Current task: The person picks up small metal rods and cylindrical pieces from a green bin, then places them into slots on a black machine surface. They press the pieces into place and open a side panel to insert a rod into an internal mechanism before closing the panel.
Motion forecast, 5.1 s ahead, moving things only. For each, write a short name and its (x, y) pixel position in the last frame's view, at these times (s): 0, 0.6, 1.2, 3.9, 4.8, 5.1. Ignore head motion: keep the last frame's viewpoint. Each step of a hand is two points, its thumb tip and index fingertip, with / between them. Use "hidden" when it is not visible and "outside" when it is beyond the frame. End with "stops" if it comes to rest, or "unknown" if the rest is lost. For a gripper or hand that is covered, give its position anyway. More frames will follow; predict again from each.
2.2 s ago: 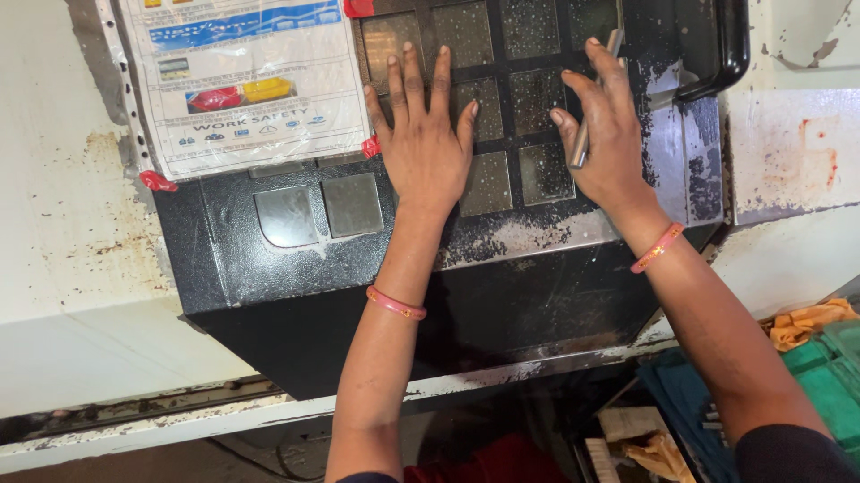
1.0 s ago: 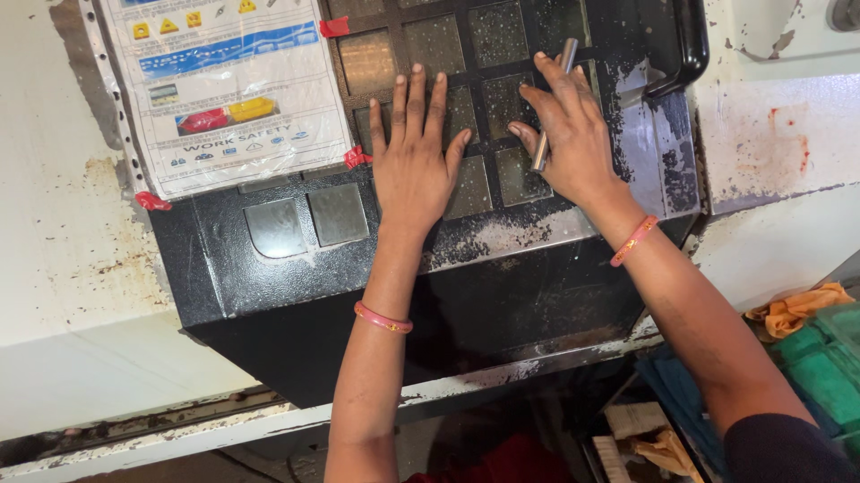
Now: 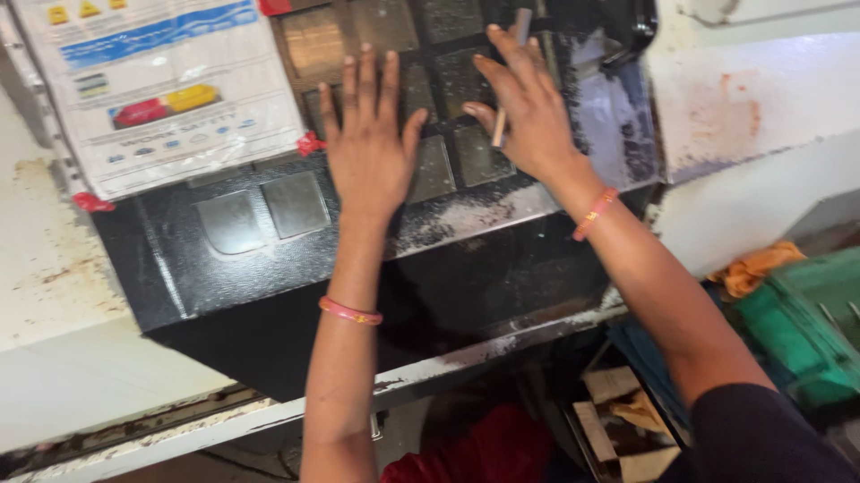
black sliding machine door with grid window: (365, 141) (365, 141) (369, 137) (109, 235) (7, 239) (4, 236)
plain steel rod: (511, 81) (631, 201) (687, 374) (593, 286) (376, 121) (382, 121)
left hand: (426, 110)/(387, 53) (526, 93)/(493, 30) (634, 49)/(621, 21) (387, 101)/(369, 110) (315, 255)/(289, 252) (314, 264)/(288, 264)
right hand: (468, 111)/(481, 59) (590, 203)/(595, 162) (672, 373)/(651, 343) (578, 275)/(553, 288) (348, 87)/(348, 95) (367, 80)/(366, 92)

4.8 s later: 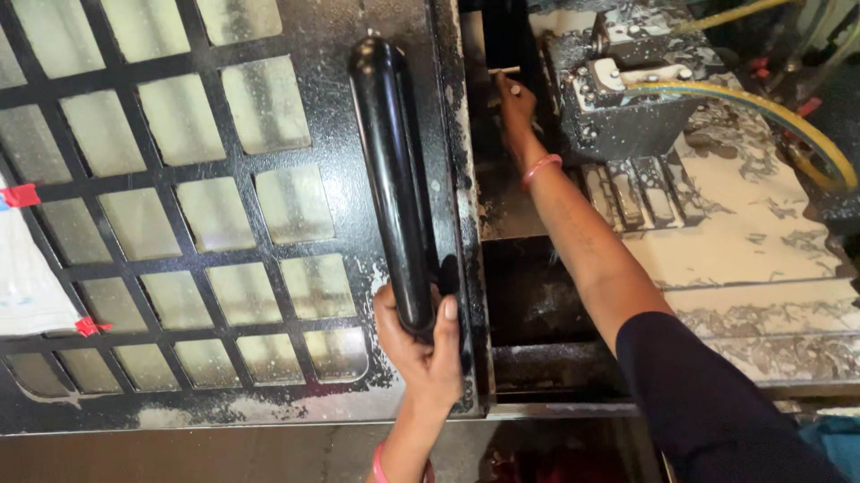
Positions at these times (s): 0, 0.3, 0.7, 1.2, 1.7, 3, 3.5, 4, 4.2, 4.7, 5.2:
black sliding machine door with grid window: (155, 288) (150, 291) (159, 269) stops
plain steel rod: (515, 91) (523, 89) (535, 86) (544, 49) (539, 49) hidden hidden hidden (498, 47) stops
left hand: (449, 299)/(419, 287) (444, 306)/(416, 298) (432, 305)/(402, 294) (435, 309)/(408, 304) (436, 302)/(407, 297) (500, 197)/(460, 180) (504, 200)/(459, 186) (472, 271)/(430, 252) (450, 279)/(415, 265) (423, 299)/(388, 282) (426, 302)/(390, 284)
right hand: (492, 45)/(486, 52) (515, 34)/(507, 46) (569, 50)/(537, 48) (571, 32)/(530, 58) outside/(537, 33) unknown

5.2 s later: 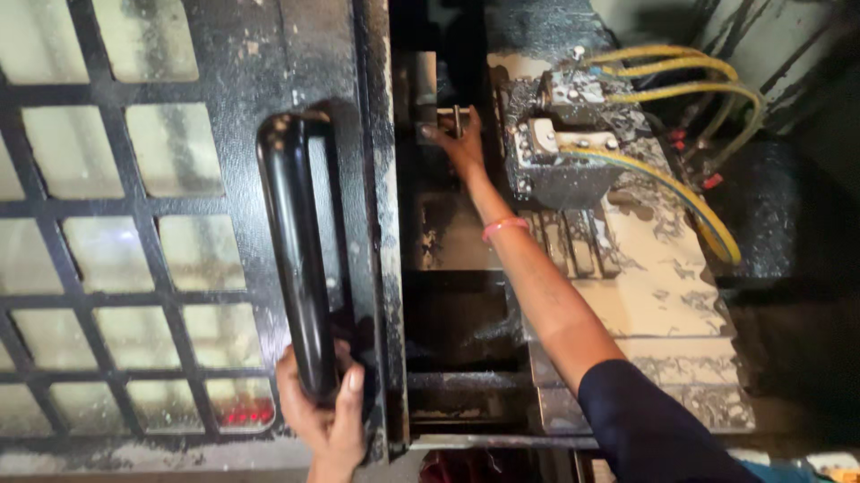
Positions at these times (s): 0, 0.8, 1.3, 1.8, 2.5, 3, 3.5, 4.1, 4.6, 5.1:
black sliding machine door with grid window: (74, 315) (125, 287) (288, 269) (350, 253) (479, 267) (496, 342) (510, 401) stops
plain steel rod: (447, 110) (471, 163) hidden hidden hidden hidden hidden hidden hidden hidden
machined steel rod: (457, 122) (746, 248) outside outside outside outside outside outside outside outside
left hand: (355, 368)/(320, 347) (350, 256)/(283, 251) (492, 251)/(431, 206) (636, 291)/(596, 217) (829, 314)/outside unknown
right hand: (420, 124)/(471, 93) (710, 212)/(733, 181) outside outside outside outside outside outside outside outside

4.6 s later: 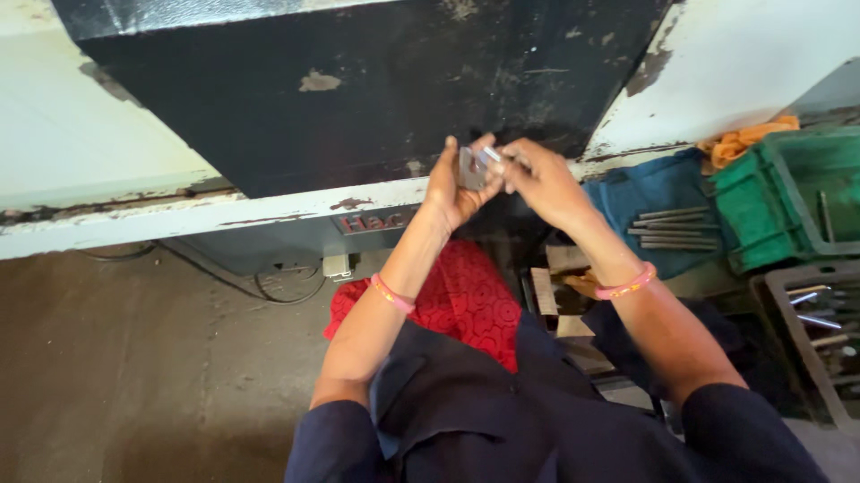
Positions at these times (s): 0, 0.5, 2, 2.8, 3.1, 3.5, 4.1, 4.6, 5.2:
machined steel rod: (508, 164) (478, 124) (772, 198) (763, 207) (699, 212) (838, 176) (699, 172) (642, 171) (634, 164)
flat notched metal gauge: (470, 168) (445, 115) (555, 195) (672, 275) stops
left hand: (452, 137)/(494, 138) (418, 90)/(474, 88) (546, 159)/(568, 194) (678, 235)/(677, 218) (710, 216)/(722, 198) (637, 197)/(641, 164) (666, 194)/(683, 165) (632, 179)/(647, 155) (629, 179)/(639, 154)
right hand: (499, 168)/(498, 163) (476, 119)/(468, 129) (733, 195)/(710, 205) (740, 208)/(736, 193) (696, 223)/(694, 204) (815, 188)/(819, 171) (708, 176)/(692, 154) (635, 168)/(620, 151) (635, 162)/(618, 142)

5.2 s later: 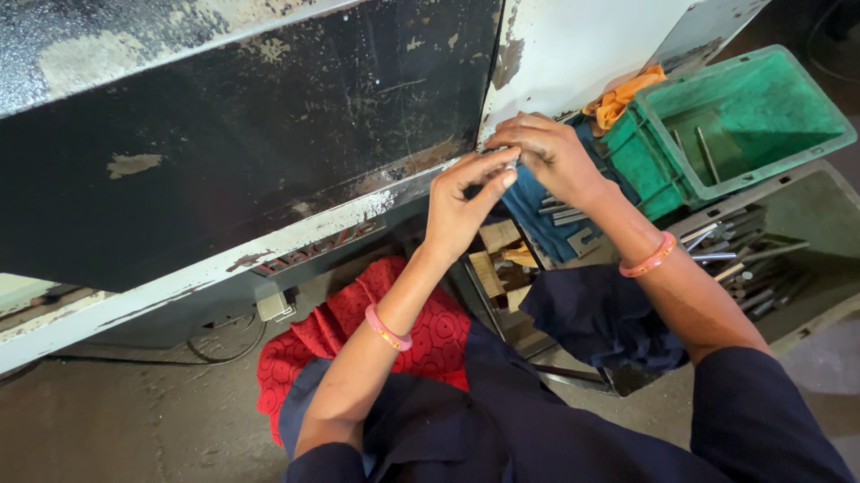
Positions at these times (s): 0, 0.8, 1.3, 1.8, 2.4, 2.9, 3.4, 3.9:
machined steel rod: (513, 161) (497, 159) (690, 106) (722, 142) (718, 160) (693, 168) hidden hidden
machined steel rod: (707, 156) (707, 156) (707, 156) (707, 156) (703, 162) (688, 165) hidden hidden
left hand: (511, 179)/(514, 152) (485, 174)/(491, 153) (397, 206)/(409, 193) (344, 232)/(351, 223) (358, 225)/(364, 218) (344, 242)/(349, 234) (327, 251)/(332, 240) (274, 217)/(279, 205)
right hand: (516, 155)/(494, 140) (491, 161)/(468, 147) (668, 122)/(675, 106) (716, 136)/(722, 130) (699, 167)/(701, 165) (683, 166)/(681, 151) (669, 148)/(662, 139) (663, 104)/(664, 84)

